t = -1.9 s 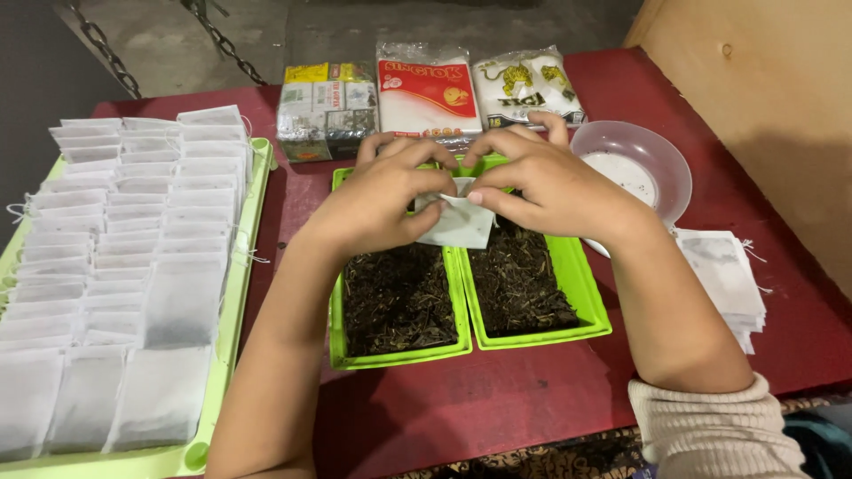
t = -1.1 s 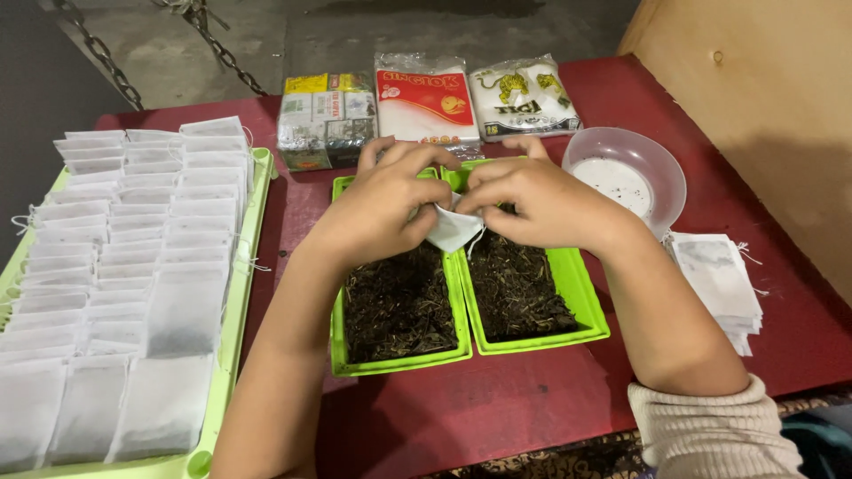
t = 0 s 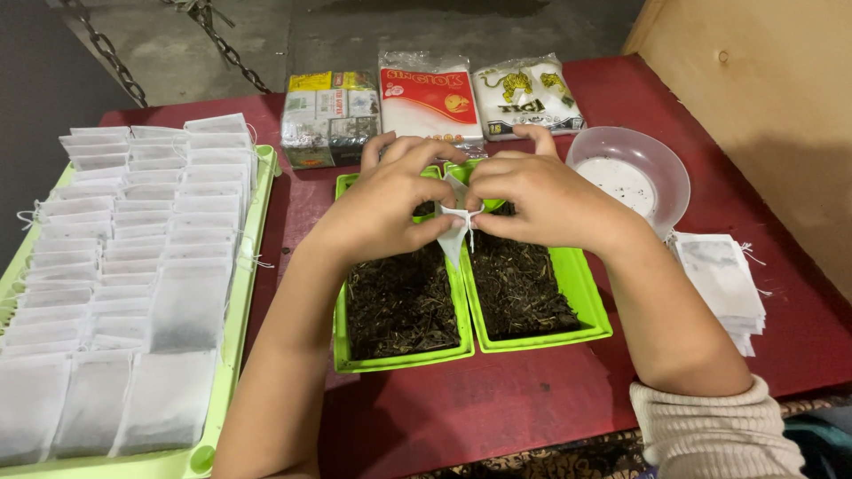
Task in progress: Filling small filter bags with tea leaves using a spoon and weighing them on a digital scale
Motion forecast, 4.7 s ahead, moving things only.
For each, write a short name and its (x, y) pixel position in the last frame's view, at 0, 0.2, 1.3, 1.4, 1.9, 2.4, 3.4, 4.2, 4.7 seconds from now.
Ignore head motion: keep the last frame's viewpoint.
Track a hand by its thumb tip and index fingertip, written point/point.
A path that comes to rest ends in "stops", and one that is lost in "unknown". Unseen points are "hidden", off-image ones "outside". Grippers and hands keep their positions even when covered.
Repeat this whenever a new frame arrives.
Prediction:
white filter bag: (454, 226) (453, 224) (452, 220) (452, 219) (452, 222) (450, 221) (460, 173) (462, 196) (450, 195)
left hand: (451, 229)/(452, 215) (451, 224)/(449, 215) (446, 215)/(440, 206) (445, 212)/(440, 204) (450, 218)/(453, 204) (472, 251)/(450, 108) (442, 193)/(454, 169) (483, 240)/(470, 128) (459, 222)/(472, 157)
right hand: (475, 220)/(471, 211) (475, 217)/(472, 212) (477, 219)/(478, 210) (477, 217)/(481, 208) (473, 221)/(487, 207) (470, 201)/(465, 193) (484, 173)/(496, 169) (453, 173)/(465, 192) (464, 185)/(455, 172)

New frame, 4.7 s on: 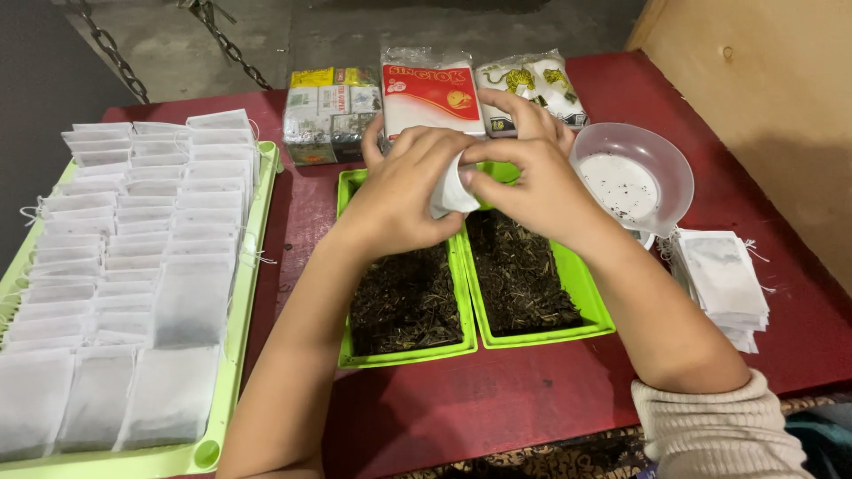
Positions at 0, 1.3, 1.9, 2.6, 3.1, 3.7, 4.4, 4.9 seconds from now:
white filter bag: (453, 190) (454, 195) (419, 168) (380, 150) (357, 139) (354, 138) (359, 139) (361, 139)
green plastic spoon: (425, 217) (425, 217) (425, 217) (424, 221) (422, 217) (415, 248) (392, 240) (440, 192)
left hand: (461, 217)/(475, 151) (472, 230)/(468, 164) (440, 186)/(434, 164) (406, 161)/(391, 130) (388, 141)/(366, 109) (384, 140)/(362, 109) (388, 141)/(367, 118) (392, 142)/(372, 117)
right hand: (467, 180)/(458, 167) (455, 199)/(462, 197) (462, 180)/(459, 162) (465, 221)/(450, 205) (459, 206)/(440, 197) (448, 244)/(430, 252) (407, 246)/(415, 254) (478, 180)/(466, 174)

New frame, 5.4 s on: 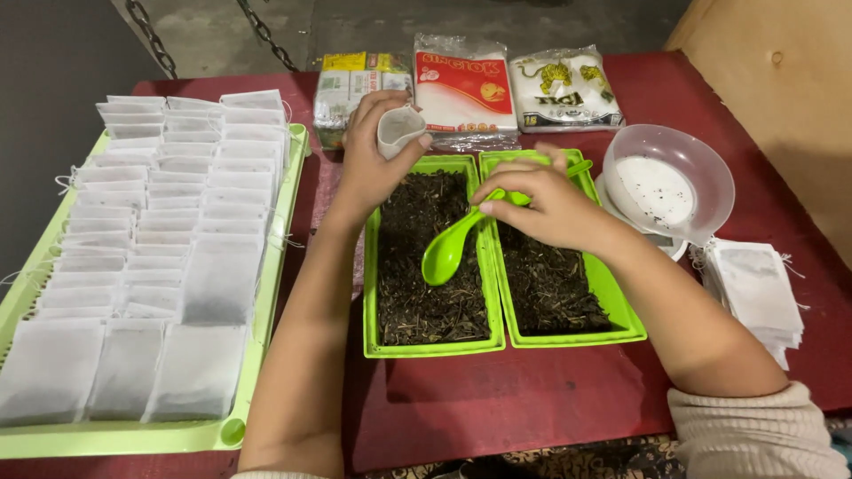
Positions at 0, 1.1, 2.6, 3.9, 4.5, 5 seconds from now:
white filter bag: (401, 132) (406, 134) (439, 204) (408, 168) stops
green plastic spoon: (461, 233) (470, 225) (512, 144) (484, 205) (463, 225) (470, 238)
left hand: (428, 140)/(415, 113) (432, 142)/(420, 118) (472, 204)/(478, 158) (434, 166)/(435, 130) (440, 170)/(434, 140) (441, 169)/(437, 142)
right hand: (480, 209)/(473, 202) (488, 209)/(477, 209) (552, 124)/(549, 114) (512, 186)/(512, 184) (476, 218)/(479, 209) (487, 221)/(489, 213)

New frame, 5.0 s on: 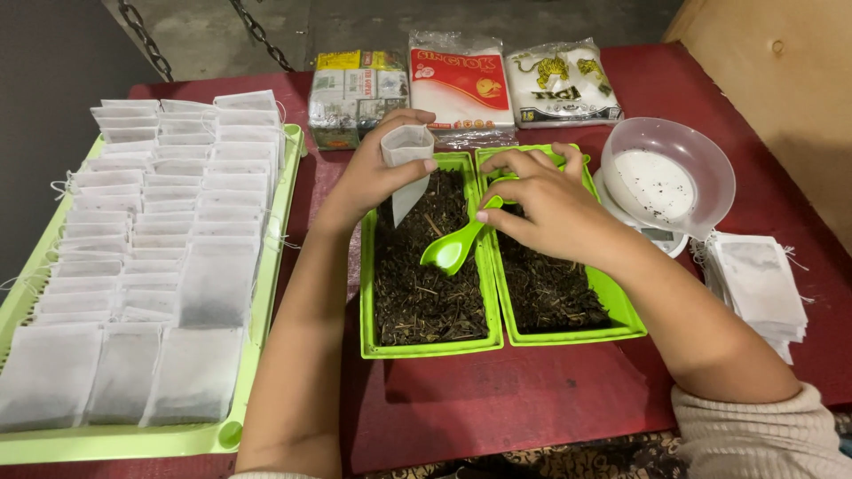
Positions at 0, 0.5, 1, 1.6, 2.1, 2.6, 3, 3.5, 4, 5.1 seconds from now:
white filter bag: (409, 168) (411, 173) (421, 180) (435, 197) (428, 198) (398, 161) (403, 164) (404, 166) (407, 168) (429, 193)
green plastic spoon: (467, 236) (485, 203) (507, 163) (509, 132) (479, 147) (469, 197) (443, 216) (461, 233) (471, 218) (485, 131)
left hand: (437, 167)/(433, 140) (440, 176)/(438, 144) (445, 175)/(454, 137) (459, 197)/(468, 157) (456, 194)/(464, 147) (420, 149)/(418, 119) (426, 153)/(425, 120) (430, 156)/(430, 137) (437, 166)/(432, 138) (456, 194)/(470, 148)
right hand: (484, 218)/(487, 210) (522, 165)/(526, 177) (555, 121)/(556, 143) (561, 110)/(566, 113) (504, 166)/(521, 155) (492, 188)/(505, 183) (460, 230)/(462, 210) (471, 222)/(479, 223) (497, 187)/(502, 187) (529, 161)/(531, 140)

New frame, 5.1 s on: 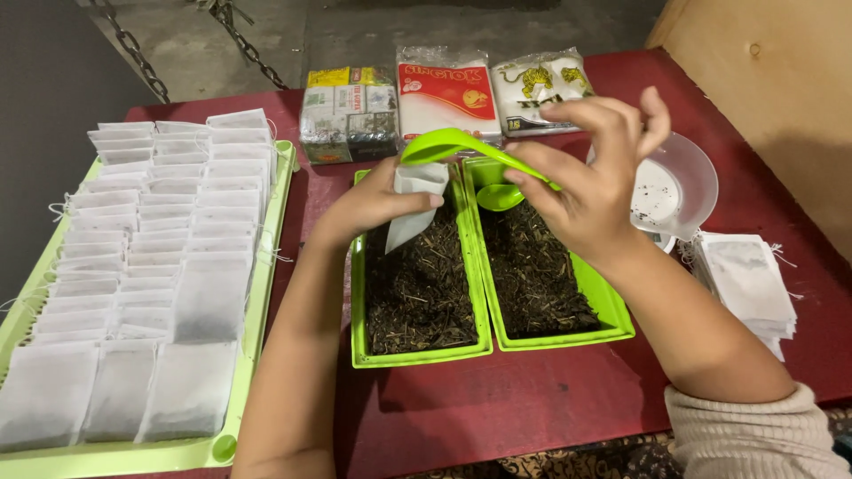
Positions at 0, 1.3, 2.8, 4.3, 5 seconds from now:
white filter bag: (417, 202) (438, 163) (409, 170) (415, 187) (422, 198)
green plastic spoon: (465, 141) (451, 250) (448, 245) (486, 163) (491, 143)
left hand: (442, 202)/(456, 157) (441, 193)/(439, 178) (422, 164)/(417, 151) (435, 185)/(429, 169) (440, 192)/(429, 183)
right hand: (507, 169)/(509, 149) (474, 189)/(483, 186) (481, 235)/(479, 224) (530, 124)/(518, 124) (540, 114)/(530, 109)

